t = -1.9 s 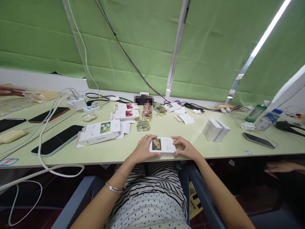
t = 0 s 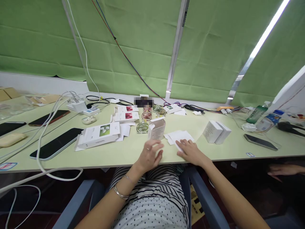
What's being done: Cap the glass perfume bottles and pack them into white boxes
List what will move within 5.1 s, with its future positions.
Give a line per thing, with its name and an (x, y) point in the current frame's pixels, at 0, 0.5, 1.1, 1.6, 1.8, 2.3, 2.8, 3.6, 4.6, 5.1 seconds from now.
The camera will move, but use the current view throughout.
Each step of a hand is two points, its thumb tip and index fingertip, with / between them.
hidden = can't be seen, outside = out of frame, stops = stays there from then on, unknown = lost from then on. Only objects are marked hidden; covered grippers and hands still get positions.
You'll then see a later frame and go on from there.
plain white cardboard liner: (180, 138) (174, 146) (173, 147) (167, 149) (169, 149) (171, 149) (169, 151) (164, 152) (165, 153) (164, 147)
left hand: (161, 150)/(164, 143) (169, 162)/(172, 156) (170, 164)/(162, 133) (169, 147)/(163, 143) (170, 145)/(169, 139) (164, 159)/(162, 155) (162, 161)/(162, 145) (156, 160)/(158, 145) (155, 136)/(154, 124) (152, 125)/(153, 123)
right hand: (178, 150)/(176, 140) (178, 158)/(170, 138) (171, 162)/(173, 137) (169, 160)/(170, 137) (169, 161)/(168, 137) (177, 158)/(177, 134) (180, 161)/(175, 138) (176, 163)/(172, 141) (177, 165)/(170, 143) (179, 163)/(167, 138)

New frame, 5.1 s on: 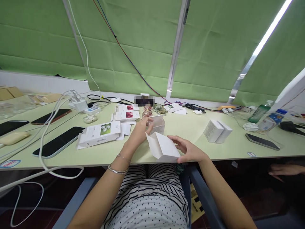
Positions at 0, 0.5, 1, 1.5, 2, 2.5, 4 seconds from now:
white printed perfume box: (157, 127) (161, 140) (161, 139) (161, 140) (161, 141) (160, 143) (157, 147)
plain white cardboard liner: (163, 147) (134, 120) (162, 116) (163, 116) (163, 121) (158, 122) (157, 126)
left hand: (153, 124)/(153, 122) (156, 127)/(156, 118) (157, 121)/(162, 121) (157, 122)/(162, 123) (151, 121)/(157, 117) (167, 127)/(151, 104) (163, 131)/(157, 107)
right hand: (179, 163)/(167, 138) (151, 134)/(143, 112) (169, 130)/(160, 116) (171, 130)/(160, 120) (170, 133)/(160, 120) (166, 135)/(157, 124) (169, 133)/(166, 126)

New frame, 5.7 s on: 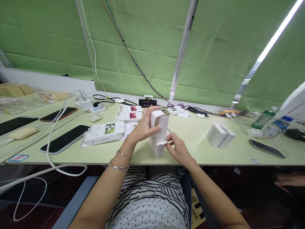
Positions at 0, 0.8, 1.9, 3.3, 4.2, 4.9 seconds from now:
white printed perfume box: (158, 146) (159, 145) (160, 140) (165, 137) (195, 124) (192, 126)
right hand: (167, 143)/(167, 143) (158, 146)/(168, 133) (158, 146)/(166, 136) (172, 138)/(178, 132) (180, 120)/(181, 114) (166, 116)/(165, 114)

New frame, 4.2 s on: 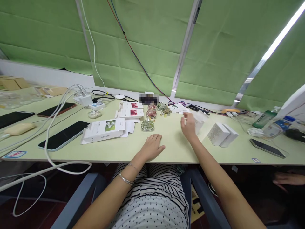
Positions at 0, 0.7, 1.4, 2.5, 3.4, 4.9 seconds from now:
white printed perfume box: (197, 123) (194, 124) (194, 124) (203, 129) (196, 122) (196, 122)
round glass perfume bottle: (165, 111) (162, 113) (164, 127) (165, 127) (164, 127) (169, 126)
small gold bottle cap: (165, 116) (165, 117) (166, 133) stops
left hand: (164, 146)/(162, 137) (164, 147)/(162, 139) (163, 146)/(160, 132) (163, 145)/(160, 131) (163, 146)/(160, 133) (168, 120)/(169, 119)
right hand: (182, 118)/(183, 112) (167, 114)/(166, 112) (171, 127)/(169, 123) (200, 123)/(189, 121) (170, 129)/(170, 122) (174, 124)/(172, 120)

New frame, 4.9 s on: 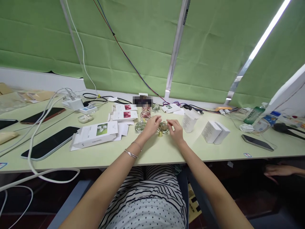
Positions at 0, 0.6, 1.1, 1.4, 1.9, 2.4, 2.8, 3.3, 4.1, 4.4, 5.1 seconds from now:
white printed perfume box: (190, 122) (190, 122) (190, 122) (190, 122) (190, 122) (190, 122) (190, 122) (190, 122) (190, 122) (190, 122) (184, 120)
small gold bottle cap: (160, 134) (160, 134) (160, 134) (160, 134) (160, 134) (160, 134) (160, 134) (161, 134) (165, 123) (164, 123) (163, 121)
left hand: (162, 121)/(163, 120) (161, 127)/(163, 122) (153, 121)/(158, 116) (161, 126)/(164, 121) (161, 127)/(165, 123) (161, 127)/(165, 122) (161, 127)/(165, 123) (161, 128)/(164, 122) (161, 129)/(165, 123) stops
right hand: (168, 124)/(166, 121) (166, 122)/(165, 121) (166, 122)/(164, 121) (166, 122)/(164, 121) (166, 123)/(164, 122) (166, 123)/(165, 123) (166, 123)/(165, 122) (162, 134)/(161, 130) (164, 130)/(165, 120) (166, 130)/(163, 120) (185, 126)/(187, 121)

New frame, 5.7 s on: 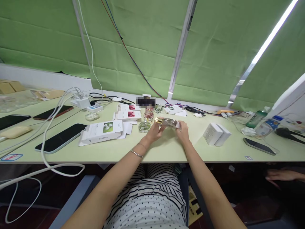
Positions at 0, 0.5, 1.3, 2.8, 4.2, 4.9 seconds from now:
white printed perfume box: (175, 125) (172, 127) (167, 127) (168, 127) (197, 132) (207, 131)
round glass perfume bottle: (166, 123) (172, 128) hidden hidden hidden hidden
small gold bottle cap: (157, 120) (166, 128) hidden hidden hidden hidden
left hand: (165, 126)/(165, 119) (167, 132)/(169, 126) (164, 123)/(165, 120) (162, 125)/(165, 125) (164, 125)/(164, 121) (164, 127)/(164, 121)
right hand: (178, 129)/(176, 123) (177, 130)/(175, 126) (171, 131)/(172, 124) (178, 116)/(174, 116) (195, 129)/(196, 126) (204, 133)/(229, 132)

